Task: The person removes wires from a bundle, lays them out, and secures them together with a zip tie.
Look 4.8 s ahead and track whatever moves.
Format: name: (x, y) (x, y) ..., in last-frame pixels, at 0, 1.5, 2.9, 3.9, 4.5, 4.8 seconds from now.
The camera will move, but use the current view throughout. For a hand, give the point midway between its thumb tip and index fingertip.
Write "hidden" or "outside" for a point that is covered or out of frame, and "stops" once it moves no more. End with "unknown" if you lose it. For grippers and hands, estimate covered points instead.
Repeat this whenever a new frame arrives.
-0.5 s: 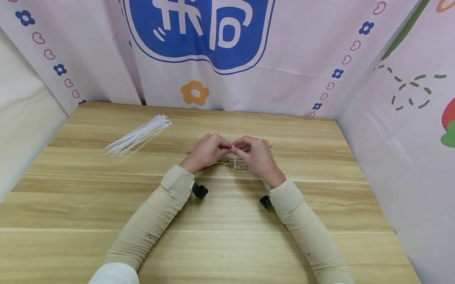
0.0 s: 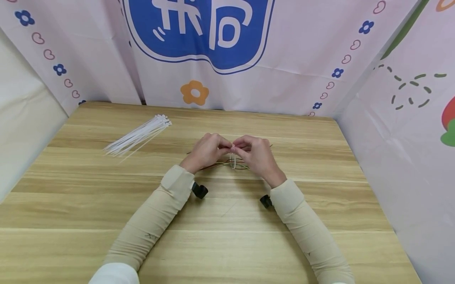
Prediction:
left hand: (229, 150) (233, 152) (231, 153) (232, 153) (233, 157) (233, 158)
right hand: (226, 147) (229, 148) (231, 149) (234, 142) (232, 151) (234, 150)

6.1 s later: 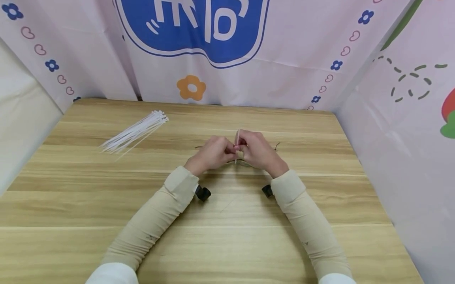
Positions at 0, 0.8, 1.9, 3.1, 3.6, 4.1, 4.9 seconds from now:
bundle of thin wires: (237, 160) (237, 159) (232, 150) (232, 147) (231, 147) (228, 147) (225, 149)
white zip tie: (237, 147) (240, 138) (235, 130) (236, 137) (233, 138) (229, 138) (227, 138)
left hand: (229, 158) (224, 159) (226, 154) (213, 150) (207, 152) (203, 152) (195, 151)
right hand: (230, 147) (232, 136) (228, 152) (237, 151) (237, 152) (239, 152) (240, 153)

